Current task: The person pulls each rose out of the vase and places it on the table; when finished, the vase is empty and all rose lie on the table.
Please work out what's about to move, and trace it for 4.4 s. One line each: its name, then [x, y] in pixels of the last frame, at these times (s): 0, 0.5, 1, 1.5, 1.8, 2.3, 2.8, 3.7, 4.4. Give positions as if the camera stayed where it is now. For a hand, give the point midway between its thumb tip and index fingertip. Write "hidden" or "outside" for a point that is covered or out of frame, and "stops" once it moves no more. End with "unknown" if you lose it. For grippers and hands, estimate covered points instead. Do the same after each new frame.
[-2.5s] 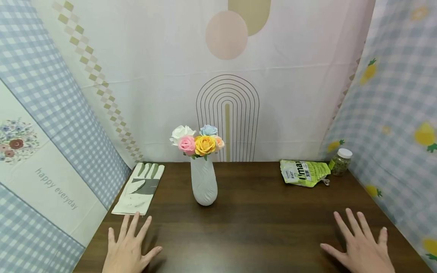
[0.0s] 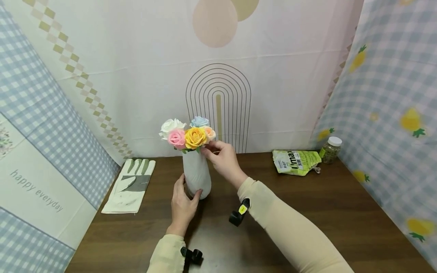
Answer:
peach rose: [210, 133] [205, 130] [208, 134] [212, 129] [212, 129] [209, 135] [216, 126] [250, 121] [324, 128]
right hand: [203, 148] [200, 146] [200, 143] [204, 136] [203, 139] [202, 145] [206, 138] [228, 127] [295, 133]

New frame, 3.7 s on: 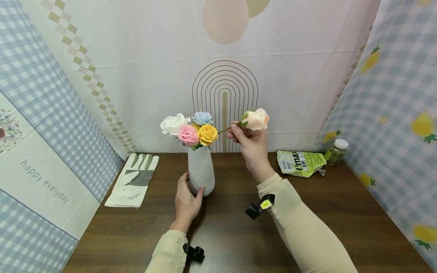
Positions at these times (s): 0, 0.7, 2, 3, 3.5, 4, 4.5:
peach rose: [256, 120] [331, 129] [310, 168] [300, 178] stops
right hand: [234, 125] [301, 133] [309, 183] [306, 192] stops

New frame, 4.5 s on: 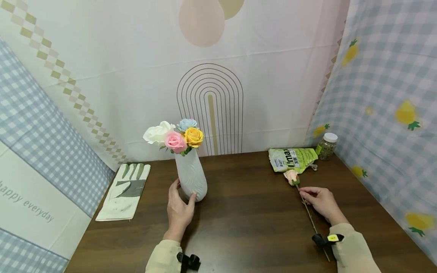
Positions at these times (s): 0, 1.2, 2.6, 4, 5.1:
yellow rose: [194, 137] [194, 137] [194, 138] [213, 121] [304, 112]
right hand: [301, 190] [249, 162] [192, 147] [203, 133] [281, 120]

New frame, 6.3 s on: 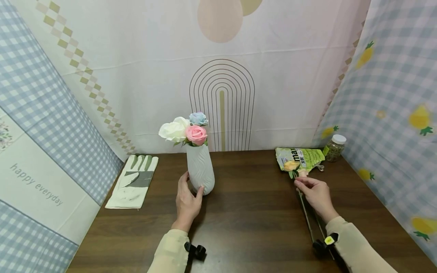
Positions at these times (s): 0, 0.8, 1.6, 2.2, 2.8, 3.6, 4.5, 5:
yellow rose: [292, 166] [287, 174] stops
pink rose: [197, 135] [197, 135] [197, 135] [197, 135] [197, 135] [197, 130] [217, 113] [242, 111]
right hand: [296, 179] [294, 188] [296, 184] [258, 159] [211, 148] [198, 145] [207, 126] [227, 121]

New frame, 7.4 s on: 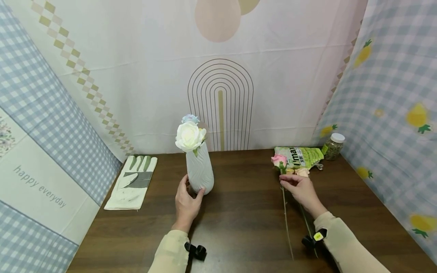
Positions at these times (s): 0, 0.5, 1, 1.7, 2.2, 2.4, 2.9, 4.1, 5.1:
pink rose: [279, 161] [277, 170] stops
white rose: [190, 136] [190, 136] [190, 136] [190, 136] [190, 136] [190, 136] [190, 136] [181, 135] [217, 123]
right hand: [281, 179] [281, 188] [280, 191] [281, 188] [250, 163] [224, 156] [198, 148] [189, 145] [208, 130]

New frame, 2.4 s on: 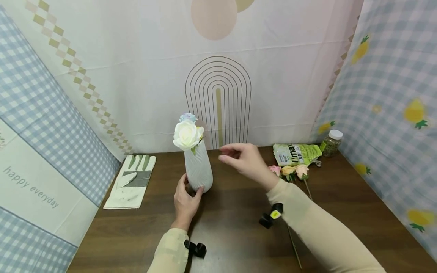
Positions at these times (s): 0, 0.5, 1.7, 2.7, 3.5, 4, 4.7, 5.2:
white rose: [188, 134] [188, 134] [179, 133] [215, 122] [218, 121] [221, 115] [257, 98] [244, 100]
right hand: [222, 155] [197, 147] [187, 144] [205, 128] [208, 132] [207, 126] [234, 110] [226, 116]

